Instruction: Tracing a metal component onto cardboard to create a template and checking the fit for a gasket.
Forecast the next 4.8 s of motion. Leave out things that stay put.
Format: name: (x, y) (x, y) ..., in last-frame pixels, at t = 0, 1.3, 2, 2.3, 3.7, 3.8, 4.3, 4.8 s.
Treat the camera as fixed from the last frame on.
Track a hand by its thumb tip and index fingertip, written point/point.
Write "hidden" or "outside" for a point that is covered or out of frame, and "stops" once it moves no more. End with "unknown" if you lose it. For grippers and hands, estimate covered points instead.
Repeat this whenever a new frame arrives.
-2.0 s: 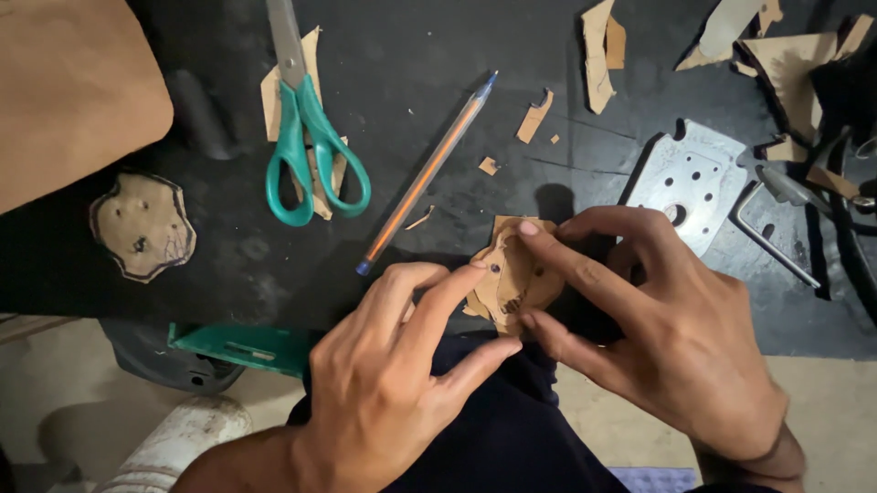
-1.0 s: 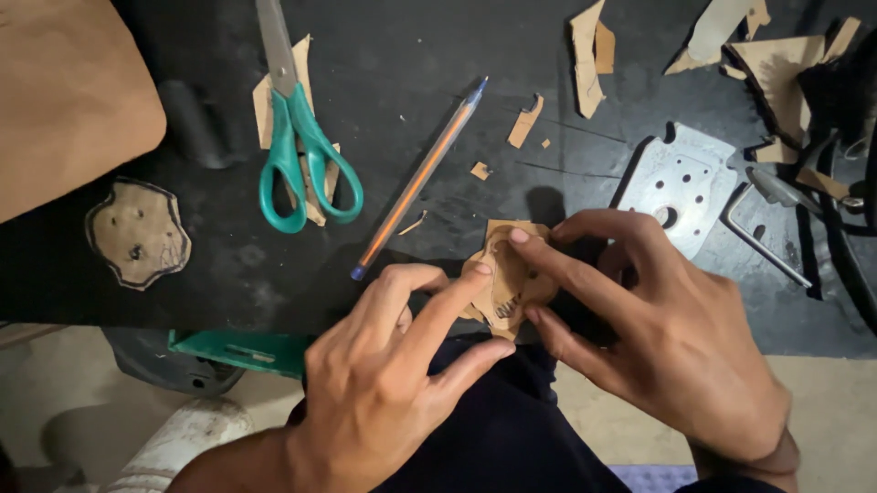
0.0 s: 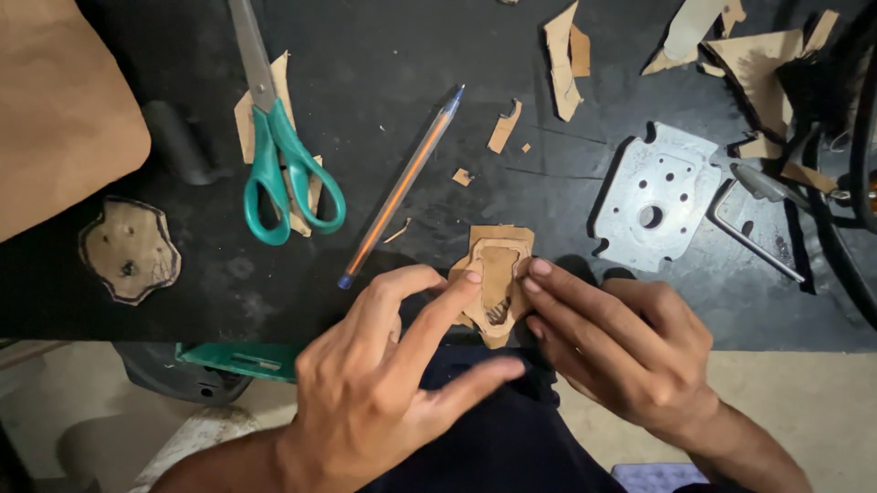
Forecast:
left hand: (523, 359)/(469, 277) (496, 321)/(471, 278) (501, 323)/(454, 311) (506, 336)/(521, 262) (491, 330)/(500, 278) (491, 329)/(488, 281) (441, 288)/(462, 293) (470, 280)/(447, 301)
right hand: (536, 311)/(527, 283) (536, 326)/(515, 296) (532, 321)/(518, 294) (535, 319)/(526, 298) (581, 320)/(569, 307) (572, 336)/(554, 316) (540, 363)/(507, 332) (524, 381)/(510, 350)

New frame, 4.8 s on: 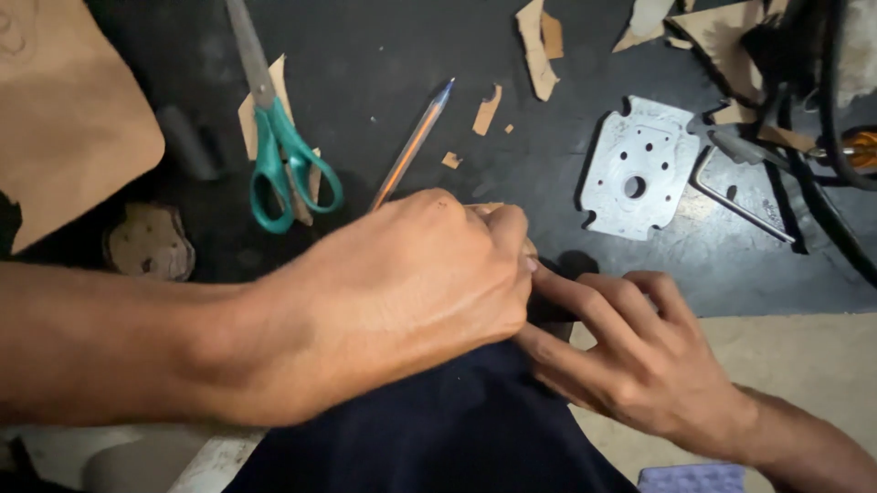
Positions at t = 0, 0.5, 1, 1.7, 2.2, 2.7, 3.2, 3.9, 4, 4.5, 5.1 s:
orange ballpoint pen with blue ends: (397, 171) (397, 171) (397, 171) (841, 217) (709, 277) (687, 272) (687, 281) (688, 281) (689, 284) (689, 301) (686, 338)
left hand: (470, 250)/(450, 273) (506, 276)/(538, 228) (487, 281)/(530, 248) (495, 261)/(539, 223) (508, 267)/(462, 276) (486, 242)/(489, 226) (488, 246)/(483, 234) (495, 248)/(471, 241) (496, 252)/(473, 242) (479, 240)/(463, 236) (458, 226)/(454, 240)
right hand: (530, 348)/(514, 318) (599, 357)/(577, 299) (527, 124)/(443, 77) (675, 266)/(681, 246) (579, 247)/(567, 229) (561, 234)/(557, 214) (558, 242)/(548, 229) (558, 241)/(553, 224) (555, 241)/(550, 222) (552, 253)/(547, 240) (557, 278)/(558, 260)

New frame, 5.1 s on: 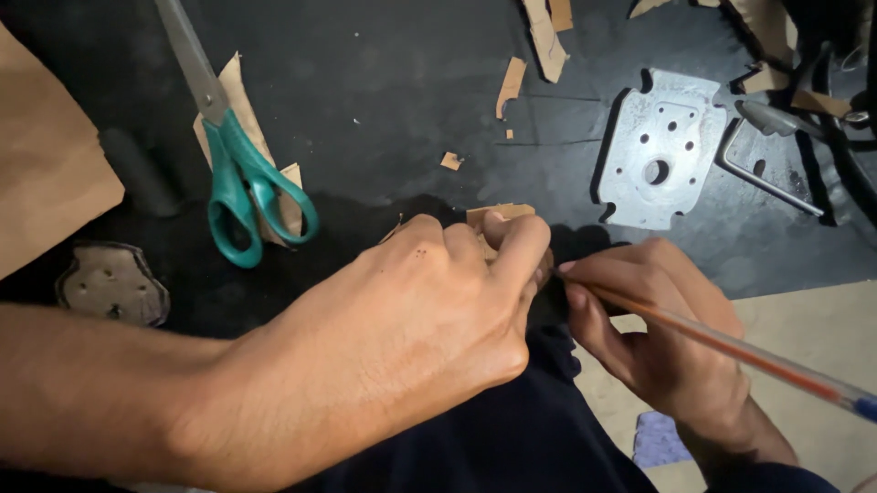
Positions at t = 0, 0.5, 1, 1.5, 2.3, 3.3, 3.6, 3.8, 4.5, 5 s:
orange ballpoint pen with blue ends: (715, 340) (686, 370) (664, 396) (608, 423) (567, 402) (714, 386) (688, 375) (680, 383) (689, 338) (727, 310)
left hand: (464, 248)/(459, 260) (418, 262)/(419, 298) (421, 281)/(425, 338) (434, 276)/(428, 329) (450, 266)/(445, 280) (456, 254)/(436, 294) (441, 268)/(440, 298) (440, 262)/(428, 321) (440, 268)/(427, 308) (463, 273)/(490, 230)
right hand: (573, 286)/(573, 266) (552, 308)/(546, 291) (523, 337)/(528, 313) (567, 358)/(550, 344) (557, 356)/(526, 355) (587, 354)/(592, 323) (559, 344)/(562, 310) (548, 349)/(552, 314) (564, 312)/(569, 291) (616, 301)/(602, 257)

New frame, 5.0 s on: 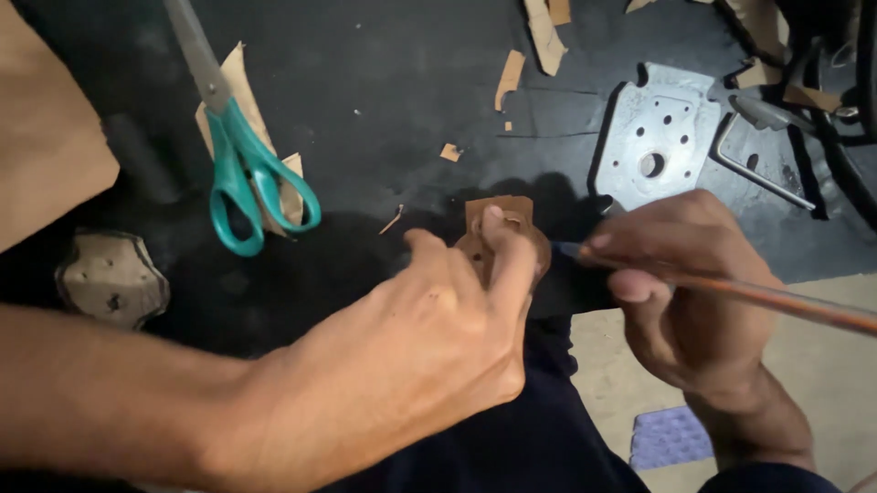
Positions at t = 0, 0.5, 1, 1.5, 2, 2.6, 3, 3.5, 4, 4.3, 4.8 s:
orange ballpoint pen with blue ends: (733, 289) (705, 288) (632, 266) (587, 268) (574, 261) (563, 255) (563, 249) (561, 254) (578, 247) (732, 151) (656, 169)
left hand: (472, 255)/(498, 213) (500, 256)/(464, 275) (513, 259)/(479, 268) (518, 260)/(488, 276) (514, 295)/(538, 259) (513, 330)/(532, 295) (510, 347)/(523, 299) (520, 345)/(510, 265) (546, 338)/(508, 263) (534, 338)/(509, 265) (525, 338)/(503, 266)
right hand: (624, 282)/(608, 241) (565, 255)/(562, 237) (568, 292)/(588, 254) (539, 294)/(559, 254) (539, 298)/(540, 215) (532, 288)/(525, 215) (561, 297)/(533, 230) (590, 268)/(519, 233) (588, 259)/(531, 215) (642, 203)/(587, 169) (543, 205)/(522, 187)

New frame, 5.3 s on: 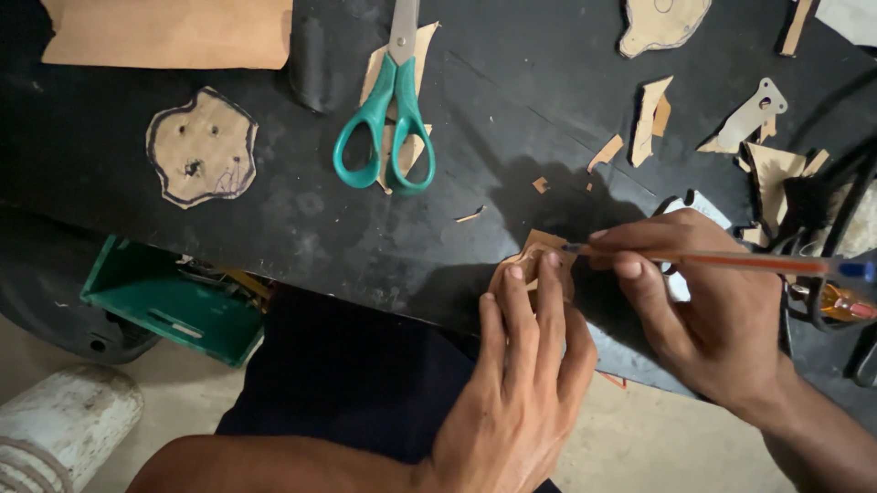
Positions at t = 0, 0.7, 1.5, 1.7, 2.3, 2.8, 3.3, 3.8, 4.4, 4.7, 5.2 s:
orange ballpoint pen with blue ends: (719, 259) (698, 264) (715, 278) (705, 273) (670, 254) (653, 270) (654, 261) (700, 270) (687, 389) (617, 317) (687, 367)
left hand: (565, 361)/(561, 297) (565, 362)/(559, 300) (562, 361)/(556, 299) (562, 363)/(556, 300) (576, 358)/(553, 296) (568, 365)/(557, 303) (566, 357)/(551, 299) (574, 357)/(550, 292) (555, 315)/(591, 265) (509, 292)/(605, 232) (517, 299)/(647, 202)
right hand: (625, 255)/(604, 243) (606, 266)/(593, 245) (622, 270)/(607, 259) (614, 267)/(599, 255) (577, 255)/(569, 239) (549, 276)/(539, 276) (564, 266)/(554, 251) (609, 265)/(589, 244) (651, 327)/(635, 298) (558, 322)/(596, 294) (659, 322)/(635, 279)

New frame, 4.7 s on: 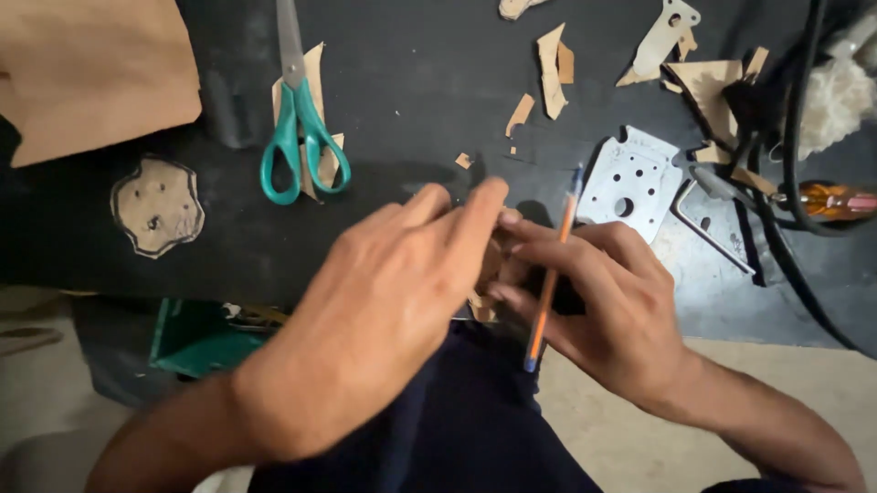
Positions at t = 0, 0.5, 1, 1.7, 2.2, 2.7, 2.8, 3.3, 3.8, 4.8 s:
orange ballpoint pen with blue ends: (554, 268) (619, 300) (625, 289) (616, 300) (583, 278) (601, 292) (606, 308) (590, 367) (567, 414) (546, 417)
left hand: (432, 267)/(503, 188) (453, 274)/(527, 149) (471, 281)/(552, 164) (469, 265)/(554, 164) (475, 261)/(551, 166) (476, 265)/(551, 168) (483, 275)/(547, 166) (460, 251)/(488, 220) (477, 248)/(476, 281) (494, 276)/(514, 252)
right hand: (502, 287)/(525, 251) (583, 262)/(558, 227) (527, 261)/(524, 257) (516, 265)/(518, 293) (480, 242)/(484, 294) (520, 273)/(525, 259) (501, 276)/(500, 297) (576, 349)/(562, 322) (546, 377)/(520, 340) (496, 346)/(510, 336)

